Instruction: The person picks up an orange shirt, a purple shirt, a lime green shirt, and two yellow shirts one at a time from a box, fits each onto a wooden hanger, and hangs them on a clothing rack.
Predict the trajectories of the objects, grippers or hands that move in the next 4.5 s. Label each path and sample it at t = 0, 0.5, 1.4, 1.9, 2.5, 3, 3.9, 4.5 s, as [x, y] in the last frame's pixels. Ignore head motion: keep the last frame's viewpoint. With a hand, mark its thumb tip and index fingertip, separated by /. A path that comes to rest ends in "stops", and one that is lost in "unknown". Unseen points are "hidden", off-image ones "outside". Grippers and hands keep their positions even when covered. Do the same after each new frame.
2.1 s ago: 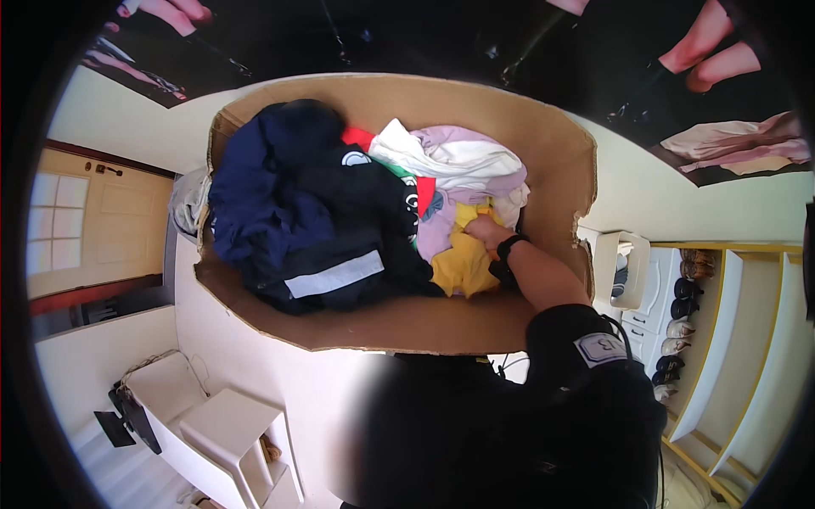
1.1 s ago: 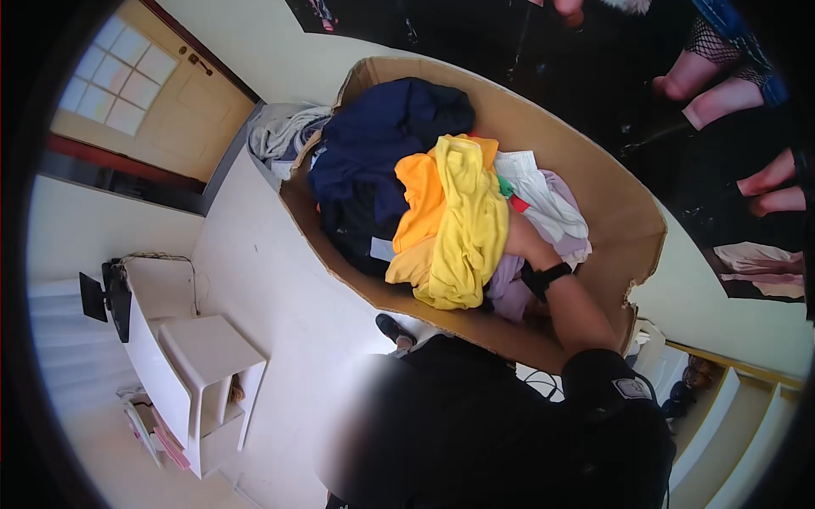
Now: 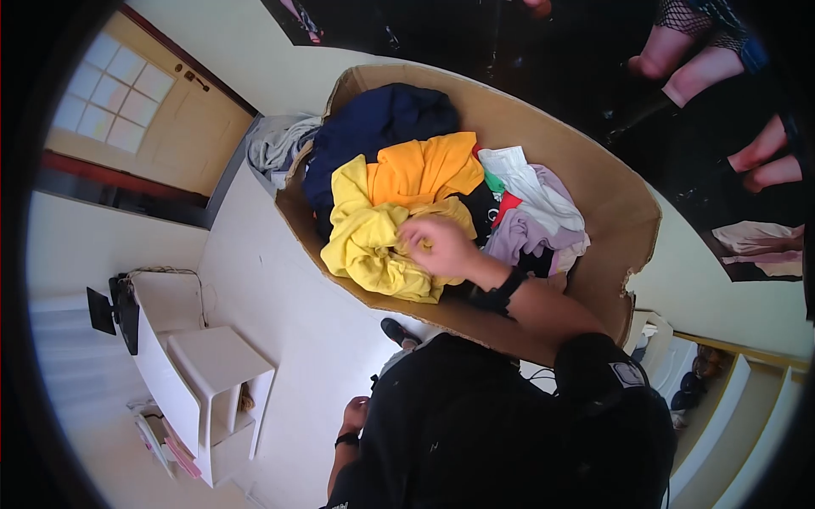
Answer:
mustard yellow T-shirt with white print: [448, 216] [485, 174] [241, 440] [226, 454] [190, 426] [194, 446] [201, 493] [203, 493]
left hand: [367, 401]/[368, 399] [352, 398]/[353, 393] [231, 447]/[224, 438] [242, 455]/[223, 450] [218, 463]/[215, 467] [210, 447]/[205, 448] outside [208, 507]/[207, 506]
right hand: [410, 262]/[398, 228] [544, 132]/[544, 122] [283, 426]/[279, 422] [223, 449]/[218, 444] [164, 395]/[165, 395] [182, 451]/[185, 452] [191, 476]/[189, 474] [180, 446]/[180, 441]

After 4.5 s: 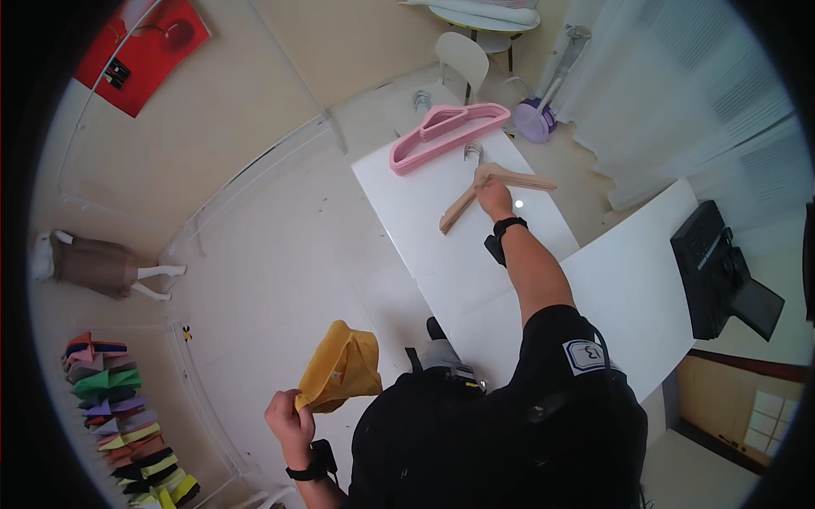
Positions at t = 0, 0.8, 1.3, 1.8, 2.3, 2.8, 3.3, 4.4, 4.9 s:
mustard yellow T-shirt with white print: [341, 366] [335, 378] [301, 436] outside [294, 504] [302, 490] [321, 471] [307, 476] [299, 477]
wooden hanger: [488, 174] [481, 171] [369, 326] [268, 477] [288, 466] [296, 454] [328, 453] [274, 452] [271, 462]
left hand: [301, 404]/[301, 395] [295, 412]/[294, 407] [271, 430]/[268, 424] outside/[212, 505] [242, 504]/[241, 496] [283, 493]/[255, 485] [296, 472]/[296, 468] [280, 490]/[278, 490] [278, 489]/[276, 493]
right hand: [476, 188]/[485, 189] [474, 176]/[493, 167] [354, 324]/[335, 318] [272, 491]/[264, 475] [285, 481]/[284, 471] [291, 470]/[291, 459] [324, 467]/[322, 456] [325, 432]/[310, 421] [297, 426]/[296, 423]

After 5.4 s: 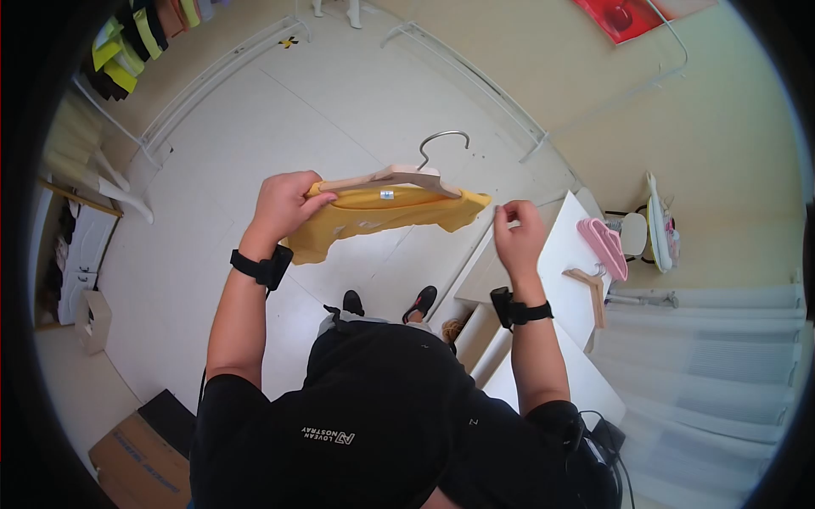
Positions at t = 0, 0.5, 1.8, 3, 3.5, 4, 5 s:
mustard yellow T-shirt with white print: [382, 213] [396, 220] [389, 175] [366, 74] [289, 49] [147, 62] [103, 61]
wooden hanger: [402, 174] [413, 188] [420, 121] [357, 52] [263, 27] hidden hidden
left hand: [334, 195]/[318, 193] [355, 215]/[333, 217] [346, 143]/[332, 140] [338, 55]/[332, 60] [259, 26]/[255, 35] unknown
right hand: [499, 211]/[505, 213] [459, 201]/[467, 202] [465, 136]/[467, 128] [357, 7]/[358, 13] outside [320, 15]/[322, 17] [256, 14]/[259, 17]

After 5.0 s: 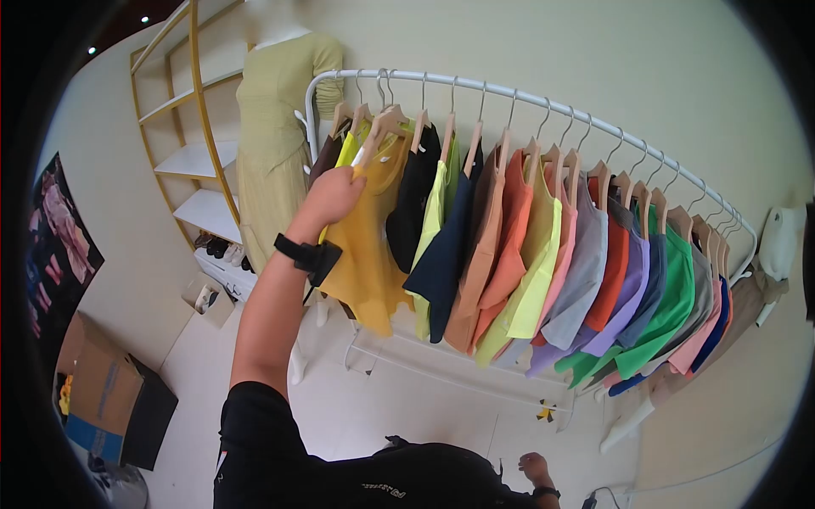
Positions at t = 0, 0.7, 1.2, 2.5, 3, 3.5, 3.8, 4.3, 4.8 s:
mustard yellow T-shirt with white print: [369, 242] [381, 241] [354, 205] hidden hidden hidden hidden hidden hidden
wooden hanger: [386, 121] [408, 121] [392, 113] hidden hidden hidden hidden hidden hidden
left hand: [363, 178]/[349, 183] [387, 185]/[376, 180] outside outside outside outside unknown
right hand: [522, 458]/[521, 460] [520, 477]/[519, 478] outside [332, 496]/[336, 499] [172, 431]/[174, 434] [189, 418]/[192, 421] [133, 392]/[136, 393] [69, 370]/[69, 370] [64, 371]/[63, 373]

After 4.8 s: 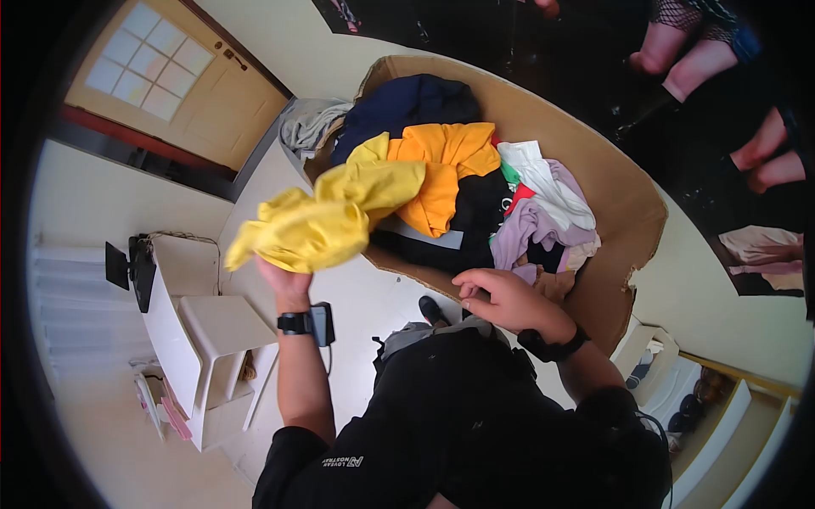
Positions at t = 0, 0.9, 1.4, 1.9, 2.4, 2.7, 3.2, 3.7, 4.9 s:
light yellow T-shirt with pink print: [325, 216] [212, 329] [190, 374] [192, 430] [180, 354] [197, 372] [185, 401] [184, 418] [193, 473]
left hand: [255, 232]/[277, 204] [175, 357]/[172, 337] [183, 413]/[183, 408] [164, 464]/[161, 459] [231, 418]/[231, 417] [198, 388]/[195, 392] [209, 427]/[207, 429] [197, 435]/[197, 432] [192, 496]/[190, 495]
right hand: [469, 303]/[459, 284] [223, 279]/[224, 276] [165, 312]/[163, 311] [192, 354]/[194, 357] [156, 369]/[156, 371] unknown

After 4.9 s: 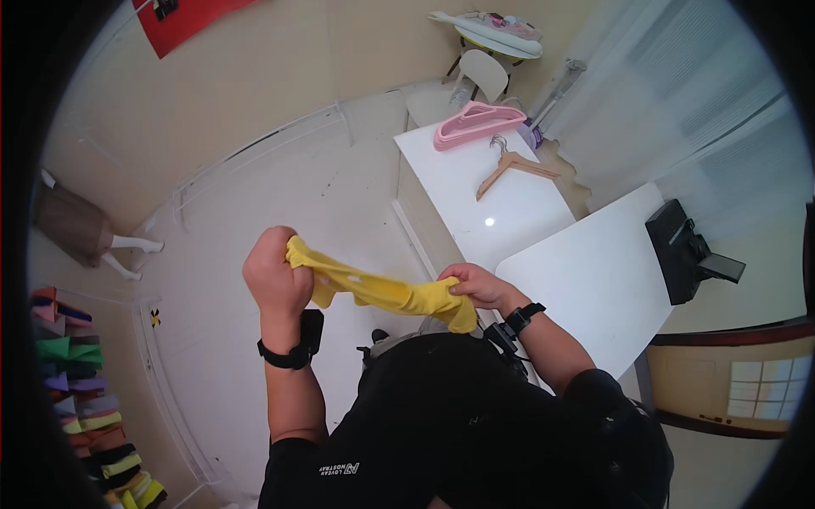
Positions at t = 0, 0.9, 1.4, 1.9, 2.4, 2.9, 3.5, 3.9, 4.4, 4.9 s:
light yellow T-shirt with pink print: [382, 290] [361, 196] [378, 199] [361, 180] [308, 208] [240, 340] [254, 369] [255, 365] [254, 379] [272, 372]
wooden hanger: [511, 160] [508, 157] [507, 160] [477, 126] [355, 98] [272, 257] [239, 319] [257, 294] [271, 279] [265, 305]
left hand: [290, 251]/[292, 243] [296, 201]/[294, 198] [314, 207]/[314, 197] [314, 183]/[314, 174] [252, 204]/[247, 189] [169, 339]/[157, 332] [206, 357]/[199, 345] [223, 386]/[201, 370] [207, 418]/[200, 412] [238, 402]/[226, 388]
right hand: [454, 286]/[443, 279] [514, 160]/[512, 155] [514, 158]/[512, 156] [473, 132]/[470, 125] [361, 95]/[345, 98] [267, 274]/[267, 267] [239, 328]/[234, 321] [261, 305]/[252, 299] [275, 290]/[266, 284] [274, 312]/[266, 307]

